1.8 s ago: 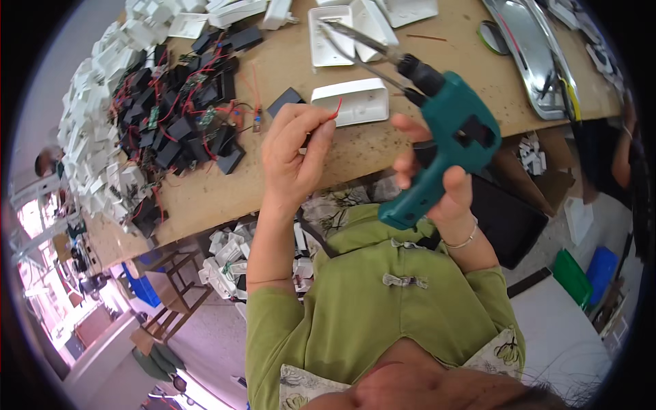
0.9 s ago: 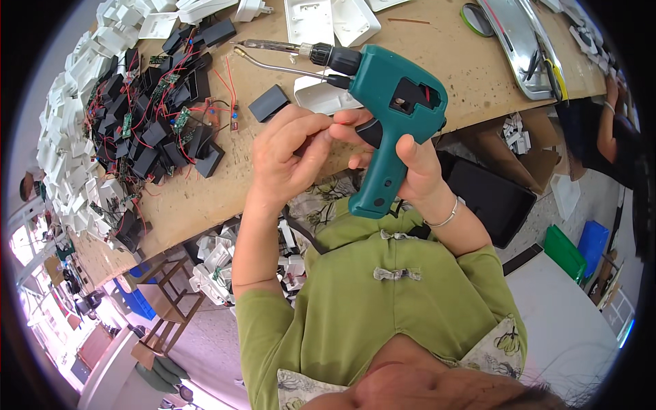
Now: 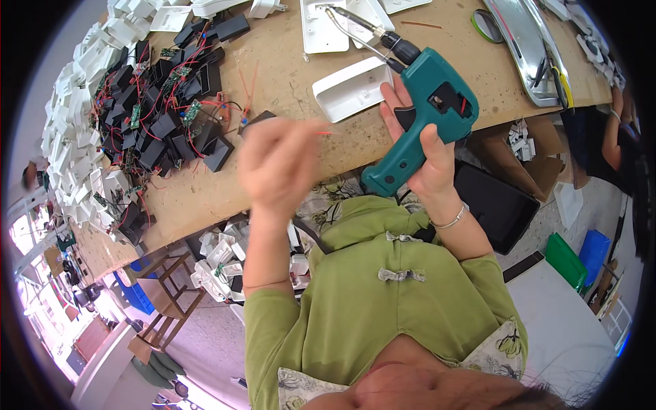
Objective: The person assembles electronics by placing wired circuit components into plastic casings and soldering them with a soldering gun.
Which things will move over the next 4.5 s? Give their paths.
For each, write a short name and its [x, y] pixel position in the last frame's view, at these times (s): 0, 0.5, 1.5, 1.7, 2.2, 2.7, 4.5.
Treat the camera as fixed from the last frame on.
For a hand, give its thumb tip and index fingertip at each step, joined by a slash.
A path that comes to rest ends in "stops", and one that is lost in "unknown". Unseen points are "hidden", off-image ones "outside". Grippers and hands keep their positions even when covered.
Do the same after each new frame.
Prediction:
teal soldering gun: [436, 97] [450, 102] [450, 104] [448, 104] [502, 171] [472, 196] [459, 185]
white plastic casing: [354, 88] [354, 88] [354, 88] [354, 88] [354, 88] [382, 82] [384, 79]
black box with circuit board and red wires: [258, 122] [284, 138] [292, 135] stops
left hand: [309, 128]/[310, 119] [381, 116]/[381, 111] [374, 125]/[377, 117] [371, 125]/[374, 117] [366, 107]/[368, 100] [371, 93]/[369, 88] [374, 92]/[368, 88]
right hand: [435, 125]/[416, 76] [447, 130]/[428, 87] [452, 140]/[410, 98] [454, 142]/[406, 99] [484, 211]/[467, 152] [435, 230]/[457, 178] [424, 220]/[451, 166]

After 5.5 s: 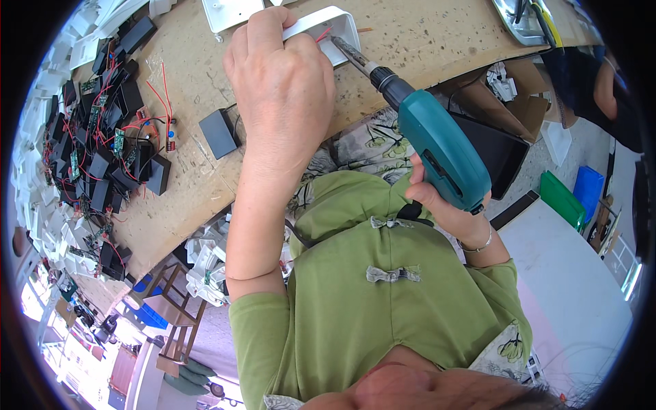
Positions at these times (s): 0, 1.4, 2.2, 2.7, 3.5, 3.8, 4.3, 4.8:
teal soldering gun: [441, 147] [450, 150] [490, 165] [453, 78] [495, 127] [466, 148] [448, 136] [443, 133]
white plastic casing: hidden [322, 33] [322, 33] [308, 38] [320, 37] stops
right hand: [403, 194]/[428, 127] [409, 196]/[433, 127] [439, 217]/[446, 144] [468, 131]/[396, 55] [475, 183]/[446, 105] [440, 200]/[431, 136] [411, 178]/[425, 116] [407, 177]/[429, 113]

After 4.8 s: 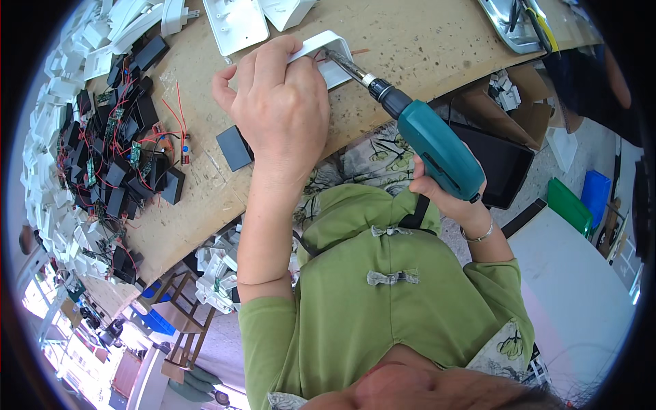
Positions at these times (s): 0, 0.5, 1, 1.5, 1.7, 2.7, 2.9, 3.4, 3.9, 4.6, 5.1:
teal soldering gun: [439, 147] [434, 150] [438, 156] [435, 150] [436, 151] [436, 151] [441, 153] [467, 172] [488, 163] [389, 167] [216, 219]
white plastic casing: [320, 57] [319, 59] [318, 58] [319, 59] [320, 58] [320, 59] [320, 58] [320, 58] [314, 61] [306, 70] [306, 70]
left hand: [308, 67]/[306, 68] [308, 68]/[307, 70] [305, 67]/[306, 71] [307, 68]/[307, 70] [307, 67]/[306, 70] [309, 67]/[308, 70] [309, 68]/[307, 68] [304, 66]/[303, 64] [307, 73]/[298, 63] [391, 218]/[388, 169] [306, 185]/[266, 181]
right hand: [405, 190]/[425, 128] [406, 191]/[426, 129] [408, 198]/[430, 134] [407, 193]/[429, 128] [408, 193]/[430, 130] [407, 194]/[427, 128] [410, 197]/[432, 131] [422, 211]/[443, 148] [445, 214]/[445, 145] [401, 257]/[387, 140] [514, 13]/[520, 9]

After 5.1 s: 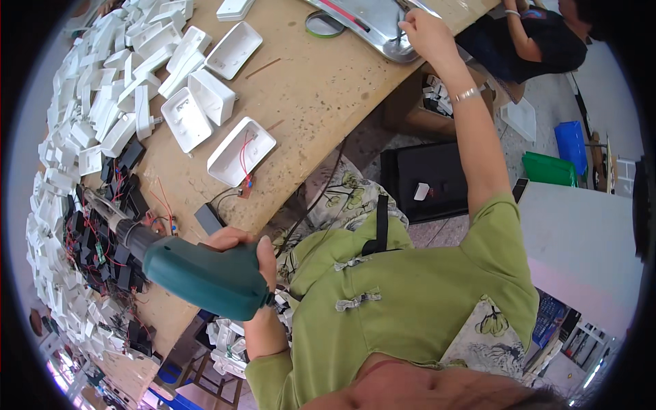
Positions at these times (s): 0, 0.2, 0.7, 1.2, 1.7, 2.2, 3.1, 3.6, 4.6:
teal soldering gun: [203, 275] [186, 273] [167, 224] [186, 173] [193, 170] [196, 164] [193, 161] [191, 163] [266, 199]
white plastic casing: [242, 152] [242, 152] [242, 152] [245, 150] [247, 147] [248, 146] [248, 149] [246, 148] [251, 142]
black metal tweezers: [402, 26] [399, 20] [317, 151] [272, 143] [268, 141] [269, 141] [268, 144] [313, 116] [399, 29]
left hand: [265, 237]/[234, 240] [256, 229]/[218, 233] [247, 204]/[208, 198] [255, 187]/[218, 164] [259, 191]/[215, 159] [264, 189]/[222, 162] [253, 181]/[223, 168] [255, 184]/[218, 163] [301, 213]/[271, 201]
right hand: [404, 24]/[409, 16] [410, 21]/[410, 12] [331, 167]/[325, 139] [298, 161]/[293, 148] [297, 162]/[297, 157] [293, 151]/[295, 146] [291, 155]/[294, 151] [335, 133]/[335, 125] [393, 26]/[399, 14]

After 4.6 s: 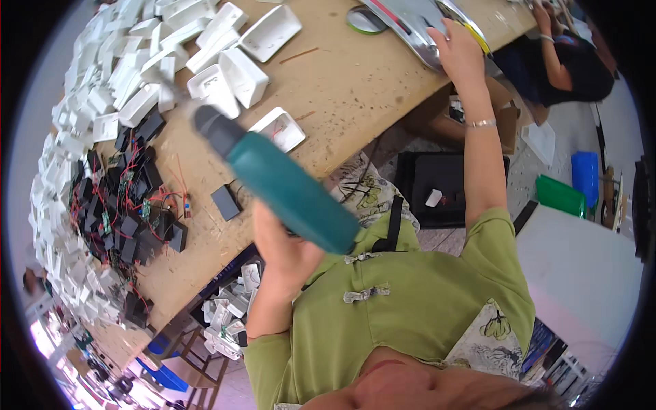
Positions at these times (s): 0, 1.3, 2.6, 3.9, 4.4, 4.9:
teal soldering gun: [287, 190] [426, 149] [413, 111] [332, 116] [322, 120] [328, 126]
white plastic casing: [279, 130] [268, 126] [102, 296] hidden hidden hidden
black box with circuit board and red wires: [227, 202] [258, 151] hidden hidden hidden hidden
white plastic casing: [210, 89] [210, 89] [210, 89] [210, 89] [258, 158] [257, 151]
black box with circuit board and red wires: [187, 206] [187, 206] [187, 206] [187, 206] [167, 218] [190, 226]
left hand: [320, 207]/[292, 193] [279, 153]/[238, 115] [81, 306]/[76, 318] [196, 189]/[172, 185] [144, 215]/[140, 213] [220, 202]/[219, 188]
right hand: [432, 31]/[440, 21] [426, 197]/[390, 147] [420, 160]/[382, 115] [338, 159]/[302, 116] [315, 166]/[295, 118] [321, 168]/[306, 115]

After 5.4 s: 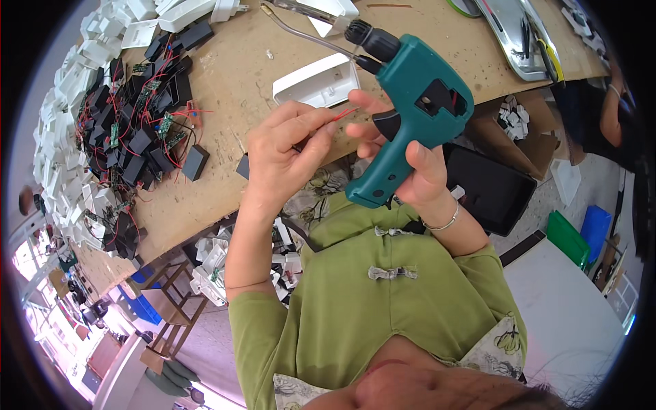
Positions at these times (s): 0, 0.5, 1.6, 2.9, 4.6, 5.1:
teal soldering gun: [423, 92] [413, 86] [499, 148] [434, 174] [412, 184] [418, 182]
white plastic casing: [317, 83] [317, 83] [324, 82] [336, 73] stops
black box with circuit board and red wires: [245, 166] [247, 164] [258, 170] stops
left hand: [327, 126]/[332, 115] [330, 132]/[328, 122] [328, 102]/[323, 96] [329, 86]/[323, 85] stops
right hand: [421, 143]/[382, 82] [410, 134]/[372, 87] [445, 192]/[454, 130] [406, 209]/[429, 156] [410, 202]/[421, 154] [411, 200]/[427, 152]

